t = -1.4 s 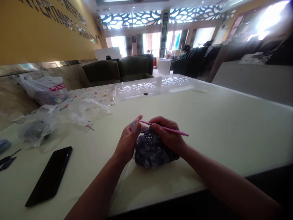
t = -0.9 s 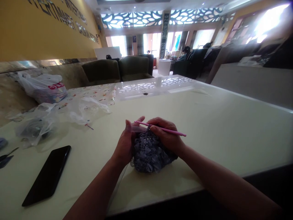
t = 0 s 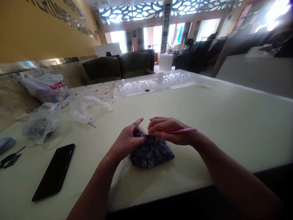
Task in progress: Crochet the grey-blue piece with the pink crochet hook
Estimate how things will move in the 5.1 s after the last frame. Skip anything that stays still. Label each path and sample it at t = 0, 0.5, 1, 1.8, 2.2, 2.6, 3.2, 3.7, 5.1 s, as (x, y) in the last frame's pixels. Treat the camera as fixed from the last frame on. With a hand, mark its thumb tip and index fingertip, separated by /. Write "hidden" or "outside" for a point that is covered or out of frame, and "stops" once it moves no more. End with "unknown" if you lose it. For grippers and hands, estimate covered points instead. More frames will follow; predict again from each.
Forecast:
pink crochet hook: (168, 132) (164, 137) (157, 140) (170, 123) (164, 126) (166, 122) (159, 119) (154, 119) (160, 127)
grey-blue crochet piece: (151, 151) (150, 148) (149, 148) (149, 149) (154, 146) (154, 144) (154, 144) (147, 137) (155, 144)
left hand: (148, 138)/(148, 137) (144, 135)/(145, 122) (150, 134)/(148, 121) (145, 134)/(147, 123) (147, 130)/(150, 124) (138, 125)/(141, 122) (143, 118)/(141, 110) (138, 121)/(134, 109) (138, 119)/(143, 113)
right hand: (155, 135)/(151, 140) (151, 135)/(154, 141) (147, 132)/(149, 136) (155, 125)/(153, 132) (149, 124)/(150, 128) (152, 119)/(154, 125) (148, 120)/(149, 127) (145, 127)/(146, 125) (150, 125)/(149, 128)

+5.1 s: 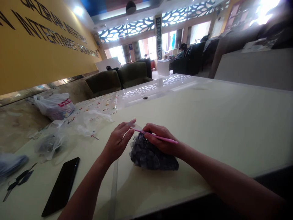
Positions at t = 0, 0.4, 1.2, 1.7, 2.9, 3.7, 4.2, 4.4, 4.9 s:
pink crochet hook: (154, 136) (156, 133) (150, 142) (151, 146) (161, 138) (157, 138) (160, 136) (158, 137) (153, 142)
grey-blue crochet piece: (151, 153) (151, 153) (146, 153) (145, 162) (140, 162) (144, 170) (141, 174) (141, 177) (149, 164)
left hand: (133, 130)/(138, 123) (131, 130)/(124, 114) (142, 136)/(122, 117) (138, 143)/(131, 122) (132, 143)/(130, 120) (136, 146)/(138, 124) (133, 147)/(136, 123) (134, 147)/(140, 126) (145, 143)/(130, 120)
right hand: (145, 135)/(144, 137) (147, 131)/(146, 135) (143, 136)/(146, 139) (142, 146)/(145, 143) (150, 138)/(153, 144) (150, 140)/(150, 144) (153, 138)/(154, 142) (153, 140)/(153, 145) (144, 140)/(141, 140)

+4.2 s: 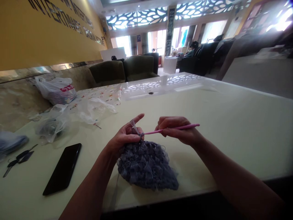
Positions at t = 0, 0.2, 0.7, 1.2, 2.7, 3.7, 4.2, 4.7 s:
pink crochet hook: (171, 130) (168, 130) (162, 135) (161, 132) (160, 131) (165, 138) (160, 134) (161, 135)
grey-blue crochet piece: (146, 165) (146, 168) (156, 156) (152, 151) (152, 153) (150, 156) (150, 153) (151, 152)
left hand: (140, 138)/(143, 115) (141, 139)/(147, 118) (153, 135)/(137, 112) (136, 122)/(143, 129) (135, 122)/(147, 123) (144, 146)/(147, 144) (136, 123)/(143, 122) (147, 142)/(149, 133)
right hand: (163, 131)/(162, 136) (162, 133)/(161, 138) (153, 132)/(149, 133) (153, 128)/(151, 129) (151, 128)/(147, 129) (156, 140)/(149, 145) (151, 131)/(147, 133) (151, 133)/(144, 134)

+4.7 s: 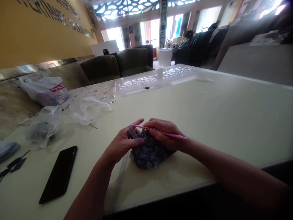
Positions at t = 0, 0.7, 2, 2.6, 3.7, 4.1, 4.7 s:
pink crochet hook: (159, 131) (163, 138) (162, 136) (156, 131) (153, 138) (164, 136) (168, 129)
grey-blue crochet piece: (151, 150) (149, 151) (147, 149) (152, 149) (150, 152) (148, 155) (150, 162)
left hand: (145, 140)/(147, 131) (139, 140)/(140, 139) (140, 134)/(141, 120) (146, 136)/(146, 122) (146, 131)/(135, 115) (137, 134)/(135, 113) (135, 136)/(142, 117)
right hand: (149, 131)/(142, 132) (154, 138)/(148, 144) (150, 135)/(145, 134) (147, 133)/(143, 132) (147, 131)/(147, 133) (151, 135)/(148, 136) (156, 130)/(153, 133)

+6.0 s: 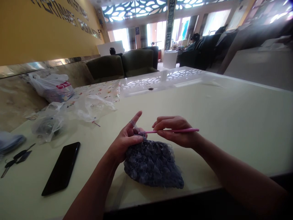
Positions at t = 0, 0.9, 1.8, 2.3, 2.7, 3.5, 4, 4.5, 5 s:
pink crochet hook: (170, 131) (171, 129) (164, 130) (154, 119) (151, 119) (148, 115) (155, 121) (154, 120) (152, 126)
grey-blue crochet piece: (152, 163) (149, 162) (151, 164) (153, 150) (148, 146) (145, 143) (149, 146) (149, 145) (147, 148)
left hand: (144, 138)/(141, 113) (139, 136)/(141, 114) (144, 138)/(146, 119) (137, 123)/(137, 132) (137, 125)/(138, 133) (134, 124)/(137, 131) (142, 127)/(143, 135) (142, 127)/(144, 135) (135, 123)/(139, 132)
right hand: (157, 133)/(156, 137) (160, 130)/(158, 134) (156, 132)/(155, 135) (151, 125)/(153, 131) (149, 134)/(149, 138) (146, 139)/(147, 141) (150, 144)/(149, 150) (150, 139)/(149, 142) (151, 146)/(148, 153)

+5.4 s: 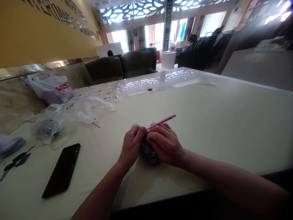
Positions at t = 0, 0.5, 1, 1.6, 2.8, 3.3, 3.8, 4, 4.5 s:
pink crochet hook: (158, 123) (151, 119) (143, 116) (144, 116) (162, 137) (166, 135) (169, 138) (168, 140) (173, 128)
grey-blue crochet piece: (150, 149) (149, 146) (147, 144) (149, 140) (157, 155) (157, 155) (157, 155) (157, 155) (158, 150)
left hand: (144, 125)/(145, 136) (141, 124)/(142, 136) (134, 122)/(136, 132) (137, 125)/(137, 132) (151, 142)/(145, 117) (152, 138)/(142, 114) (154, 142)/(143, 114) (155, 141)/(141, 113) (149, 133)/(149, 120)
right hand: (151, 139)/(149, 144) (148, 137)/(147, 141) (150, 135)/(150, 137) (146, 138)/(150, 144) (150, 136)/(153, 141) (154, 132)/(151, 139) (154, 135)/(150, 138) (153, 136)/(147, 136) (159, 123)/(155, 131)

